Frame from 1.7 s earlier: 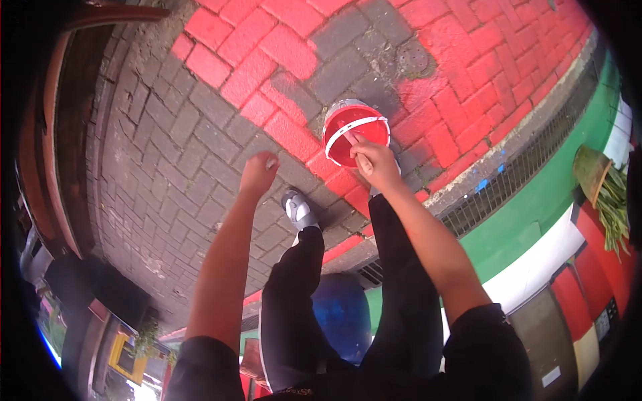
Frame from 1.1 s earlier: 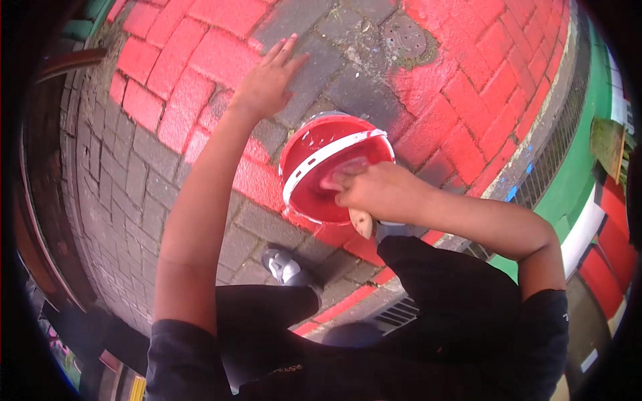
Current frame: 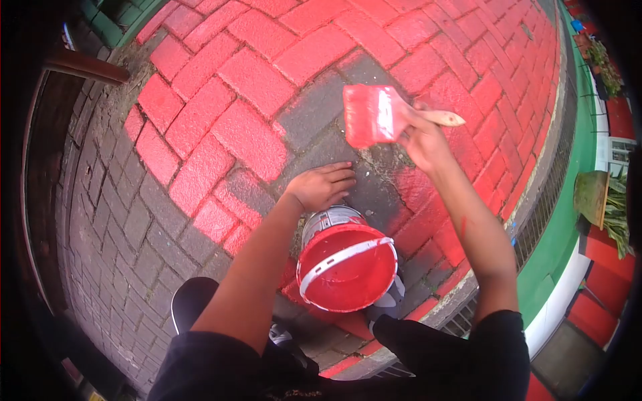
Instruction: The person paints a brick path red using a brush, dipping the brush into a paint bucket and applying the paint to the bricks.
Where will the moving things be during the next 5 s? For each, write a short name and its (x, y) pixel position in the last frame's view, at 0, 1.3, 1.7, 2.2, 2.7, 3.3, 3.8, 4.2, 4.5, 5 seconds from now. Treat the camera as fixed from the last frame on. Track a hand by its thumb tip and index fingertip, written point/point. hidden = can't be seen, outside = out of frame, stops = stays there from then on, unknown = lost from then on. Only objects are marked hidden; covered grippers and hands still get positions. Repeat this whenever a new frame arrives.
paintbrush with wooden handle: (393, 115) (287, 122) (313, 97) (380, 38) (382, 39) (428, 104) (406, 92) (359, 87) (387, 71) (372, 59)
right hand: (405, 109)/(412, 102) (277, 127)/(281, 136) (307, 108)/(313, 107) (371, 43)/(377, 47) (385, 46)/(386, 47) (421, 101)/(421, 102) (403, 85)/(402, 87) (357, 95)/(355, 97) (376, 73)/(379, 71) (366, 53)/(371, 55)

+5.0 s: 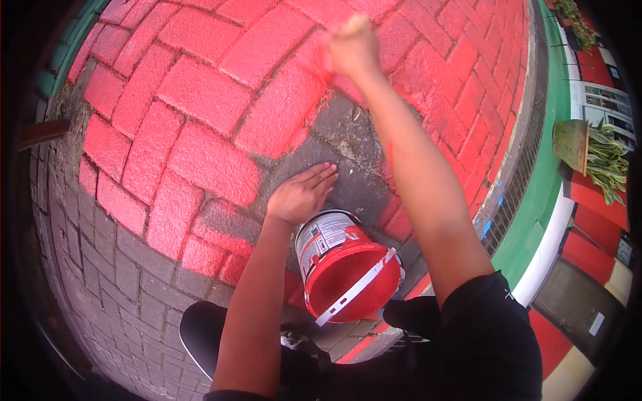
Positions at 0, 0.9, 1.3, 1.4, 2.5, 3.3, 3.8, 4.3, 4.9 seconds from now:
paintbrush with wooden handle: (339, 42) (373, 100) (368, 96) (365, 89) (359, 22) (228, 176) (244, 175) (205, 217) (340, 137)
right hand: (331, 36)/(338, 38) (372, 99)/(377, 104) (366, 91)/(374, 104) (355, 91)/(368, 103) (344, 19)/(353, 30) (237, 178)/(240, 177) (245, 179)/(251, 183) (211, 217)/(221, 217) (345, 147)/(347, 151)

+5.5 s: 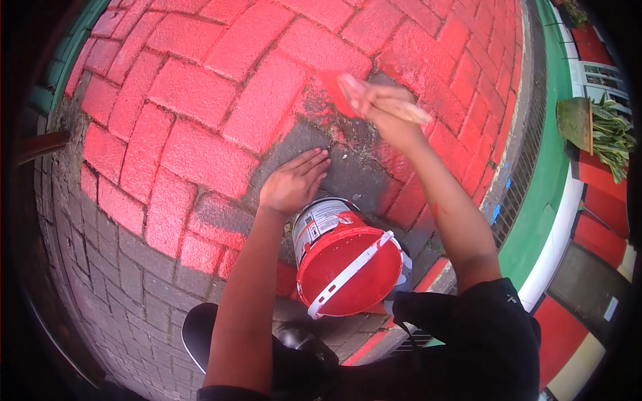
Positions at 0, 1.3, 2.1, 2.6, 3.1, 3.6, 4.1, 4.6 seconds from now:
paintbrush with wooden handle: (367, 98) (373, 281) (365, 290) (429, 257) (367, 114) (369, 102) (352, 87) (372, 144)
right hand: (365, 113)/(368, 121) (379, 296)/(381, 299) (373, 308)/(374, 304) (434, 271)/(454, 267) (370, 114)/(383, 112) (365, 111)/(370, 120) (346, 92)/(357, 99) (368, 148)/(370, 158)

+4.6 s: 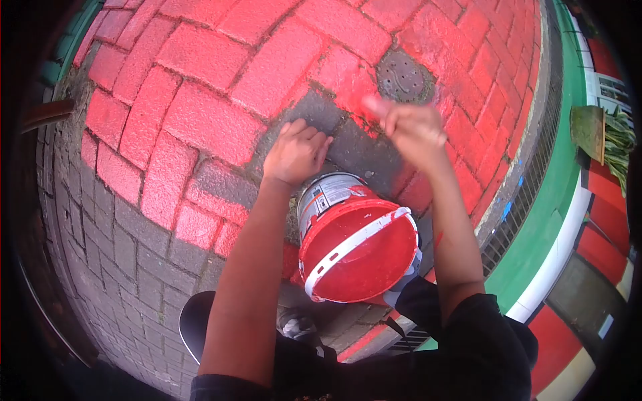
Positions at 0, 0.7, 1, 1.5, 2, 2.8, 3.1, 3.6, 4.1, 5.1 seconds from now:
paintbrush with wooden handle: (391, 113) (391, 128) (394, 101) (408, 136) (434, 144) (440, 149) (350, 51) (358, 30) (365, 11) (402, 89)
right hand: (387, 117)/(388, 128) (401, 134)/(398, 138) (404, 115)/(404, 124) (417, 144)/(416, 148) (435, 154)/(435, 157) (433, 149)/(436, 156) (341, 60)/(344, 70) (349, 38)/(357, 47) (346, 20)/(364, 30) (397, 93)/(401, 92)

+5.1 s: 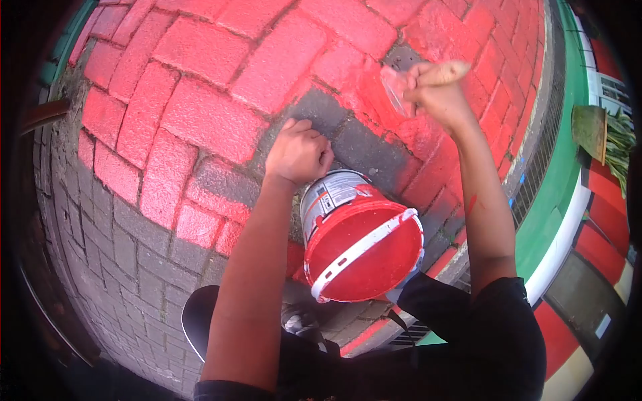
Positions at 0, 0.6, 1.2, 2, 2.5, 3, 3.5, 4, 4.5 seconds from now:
paintbrush with wooden handle: (409, 86) (409, 103) (470, 126) (462, 112) (467, 77) (473, 87) (465, 88) (465, 105) (466, 120)
right hand: (404, 91)/(408, 90) (414, 103)/(422, 111) (460, 128)/(464, 128) (465, 120)/(463, 122) (455, 81)/(471, 91) (461, 87)/(467, 89) (458, 87)/(457, 92) (454, 112)/(451, 115) (458, 128)/(459, 133)

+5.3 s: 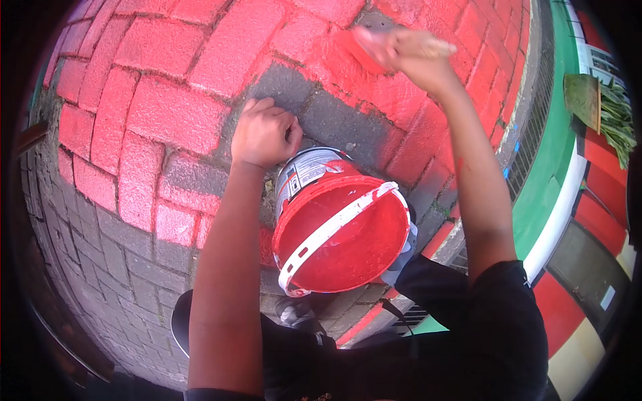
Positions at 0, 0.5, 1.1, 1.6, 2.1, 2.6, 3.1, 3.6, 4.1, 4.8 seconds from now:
paintbrush with wooden handle: (389, 46) (386, 6) (396, 22) outside outside outside (425, 2) (299, 34) (379, 109) (419, 161)
right hand: (378, 50)/(389, 57) (380, 15)/(389, 18) (392, 25)/(404, 23) outside outside/(419, 1) outside/(410, 3) (413, 1)/(421, 8) (306, 36)/(304, 41) (390, 116)/(390, 121) (421, 175)/(424, 174)

